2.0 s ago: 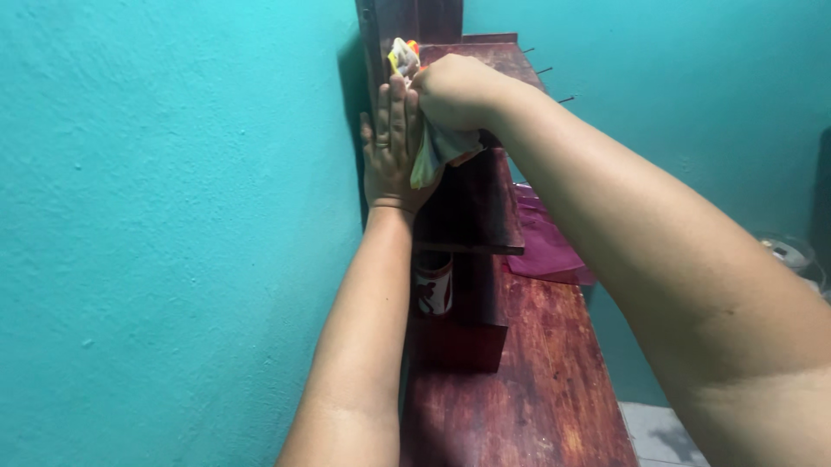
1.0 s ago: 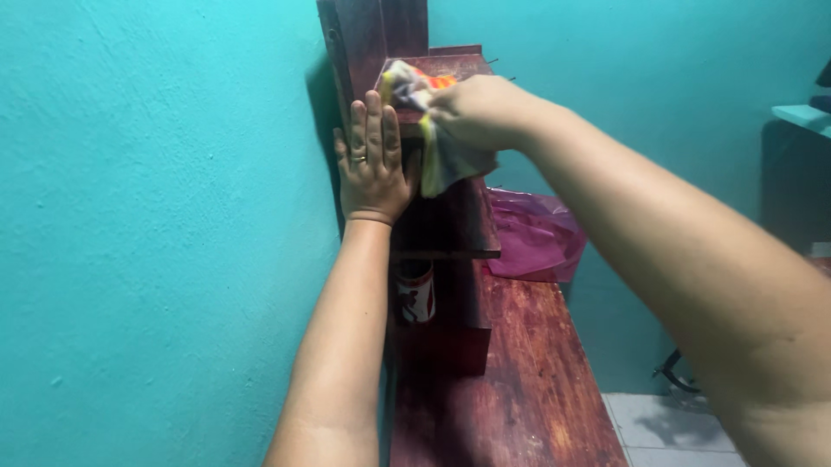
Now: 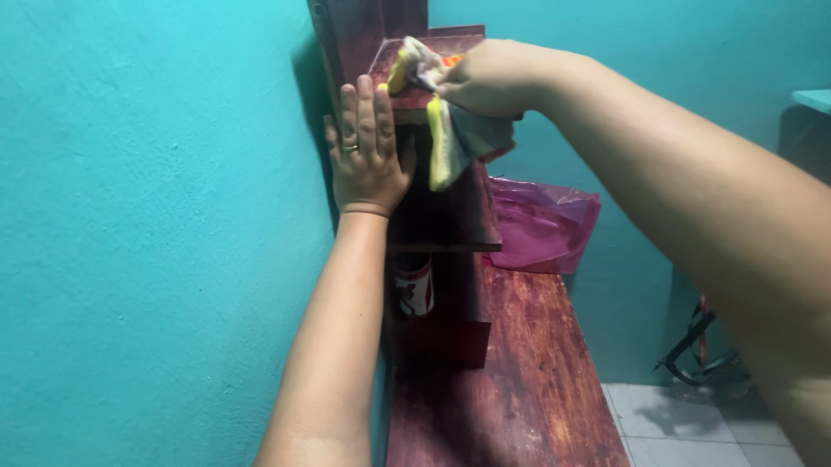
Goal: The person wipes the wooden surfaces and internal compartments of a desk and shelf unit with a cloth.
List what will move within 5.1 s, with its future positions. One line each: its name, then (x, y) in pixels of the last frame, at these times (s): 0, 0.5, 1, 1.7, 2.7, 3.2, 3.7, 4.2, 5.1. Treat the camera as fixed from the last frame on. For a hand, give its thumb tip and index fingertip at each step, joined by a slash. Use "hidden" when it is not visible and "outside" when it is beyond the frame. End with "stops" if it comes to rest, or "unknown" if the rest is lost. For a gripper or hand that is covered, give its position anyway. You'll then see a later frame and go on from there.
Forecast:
yellow, orange and grey cloth: (448, 110) (390, 76) (432, 67) (453, 89) (463, 95) (422, 82) (415, 77) (426, 95) outside
right hand: (446, 90)/(459, 96) (388, 82)/(391, 81) (438, 57)/(471, 81) (470, 84)/(476, 96) (471, 88)/(495, 93) (422, 77)/(404, 69) (418, 62)/(426, 66) (434, 75)/(458, 97) outside

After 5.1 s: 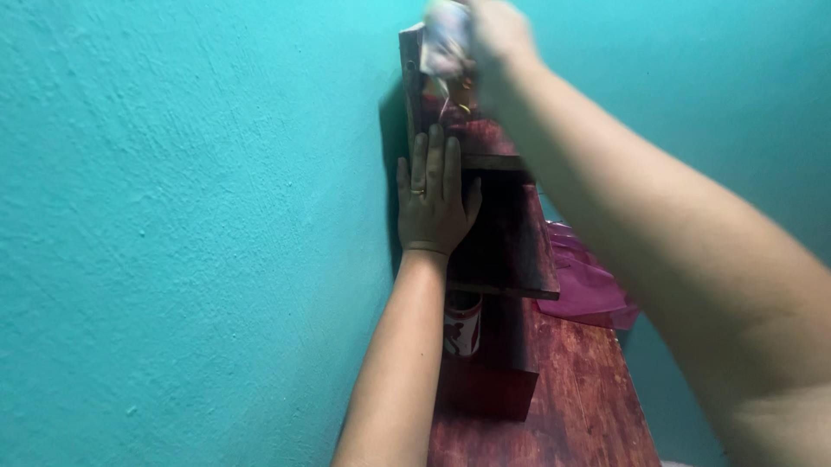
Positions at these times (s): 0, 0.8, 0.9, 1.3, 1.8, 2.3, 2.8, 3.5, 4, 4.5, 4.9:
yellow, orange and grey cloth: (447, 49) (413, 69) (407, 73) (417, 70) (436, 80) (410, 83) (514, 209) (411, 142) (493, 261) (491, 222) (484, 200)
left hand: (474, 178)/(451, 137) (465, 174)/(449, 145) (463, 175)/(448, 147) (462, 175)/(449, 143) (463, 177)/(449, 143) (471, 178)/(448, 146) (482, 279)/(473, 240) (425, 191)/(417, 157) (489, 296)/(488, 269) (513, 238)/(502, 206) (509, 215)/(493, 184)
right hand: (473, 2)/(463, 11) (398, 72)/(416, 37) (391, 65)/(410, 31) (411, 64)/(433, 37) (436, 51)/(443, 26) (424, 93)/(421, 62) (546, 246)/(554, 215) (542, 335)/(537, 277) (553, 331)/(534, 292) (565, 330)/(537, 292) (563, 325)/(539, 293)

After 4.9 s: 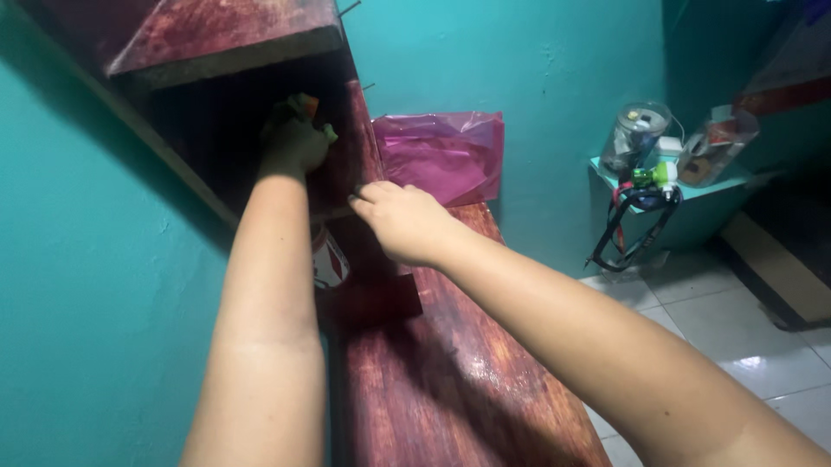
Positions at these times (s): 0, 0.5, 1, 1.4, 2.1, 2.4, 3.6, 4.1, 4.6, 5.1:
yellow, orange and grey cloth: (301, 117) (313, 153) (316, 156) (320, 107) (365, 98) (357, 118) (435, 387) (385, 384) (458, 308) (386, 388)
left hand: (333, 127)/(307, 96) (340, 181)/(333, 184) (338, 194)/(329, 210) (351, 122)/(334, 96) (376, 114)/(367, 117) (365, 144)/(356, 150) (353, 379)/(338, 376) (361, 419)/(348, 402) stops
right hand: (386, 224)/(358, 200) (374, 224)/(354, 205) (383, 230)/(355, 203) (384, 221)/(357, 191) (382, 227)/(355, 192) (385, 231)/(356, 198) (444, 395)/(434, 348) (395, 432)/(377, 400) (464, 321)/(456, 324) (400, 402)/(398, 398)

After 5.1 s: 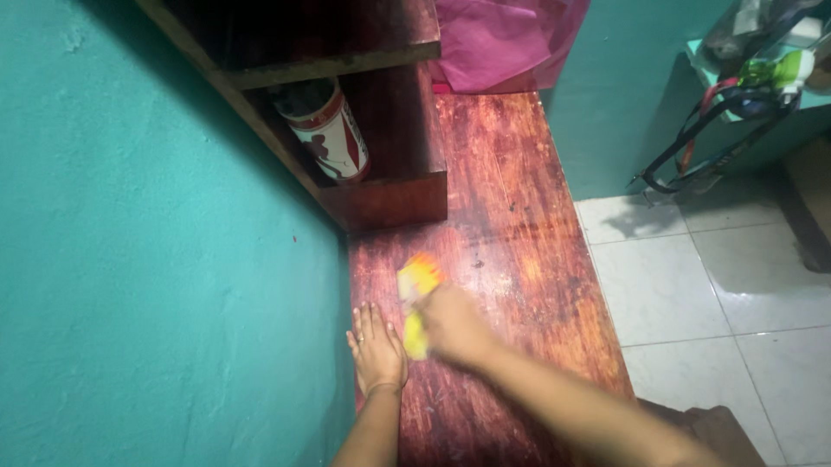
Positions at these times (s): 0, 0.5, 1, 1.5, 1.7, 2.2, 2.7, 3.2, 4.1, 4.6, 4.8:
yellow, orange and grey cloth: (417, 298) (569, 238) (422, 322) (543, 235) (612, 250) (424, 312) (518, 279) (522, 276) (600, 274) (642, 258) (552, 303)
right hand: (431, 314)/(429, 310) (561, 251)/(558, 251) (440, 338)/(430, 319) (544, 243)/(539, 245) (611, 245)/(614, 235) (419, 364)/(408, 337) (526, 313)/(517, 303) (527, 304)/(525, 298) (613, 284)/(608, 284) (639, 217)/(641, 217) (578, 258)/(574, 269)

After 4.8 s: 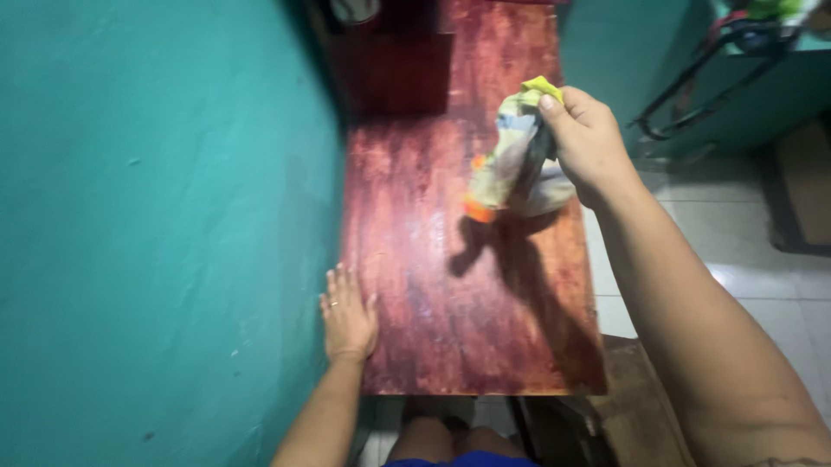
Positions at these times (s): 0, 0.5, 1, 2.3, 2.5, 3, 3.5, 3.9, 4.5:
yellow, orange and grey cloth: (517, 156) (415, 228) (382, 177) (412, 218) (410, 214) (553, 218) (467, 232) (419, 246) (566, 224)
right hand: (544, 108)/(540, 124) (381, 263)/(383, 231) (366, 202)/(355, 178) (370, 271)/(372, 237) (380, 264)/(386, 227) (530, 248)/(531, 239) (469, 249)/(461, 245) (397, 285)/(398, 255) (563, 221)/(565, 216)

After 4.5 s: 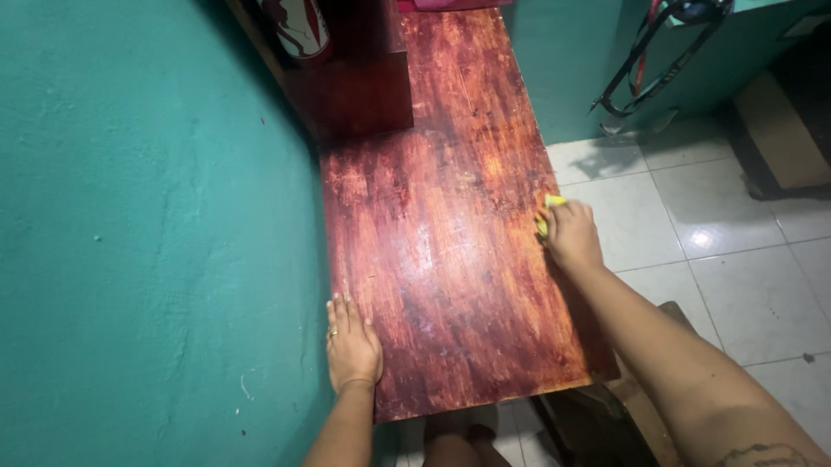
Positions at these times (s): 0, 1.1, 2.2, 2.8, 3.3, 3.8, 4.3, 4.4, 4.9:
yellow, orange and grey cloth: (549, 217) (545, 200) (558, 248) (552, 254) (572, 313) (578, 325) (601, 341) (606, 352) (654, 413)
brown wooden chair: (621, 409) (621, 409) (621, 409) (621, 409) (621, 409) (621, 409) (621, 409) (621, 409) outside
left hand: (366, 321)/(347, 298) (384, 277)/(358, 249) (377, 264)/(360, 241) (376, 264)/(359, 241) (378, 263)/(361, 240) (385, 267)/(364, 244) (558, 362)/(552, 343) (600, 382)/(595, 365) (641, 398)/(615, 359)
right hand: (546, 214)/(547, 208) (533, 212)/(535, 204) (561, 243)/(568, 241) (562, 245)/(565, 254) (583, 303)/(585, 308) (565, 308)/(592, 289) (610, 332)/(615, 325) (615, 361)/(614, 349) (658, 459)/(665, 422)

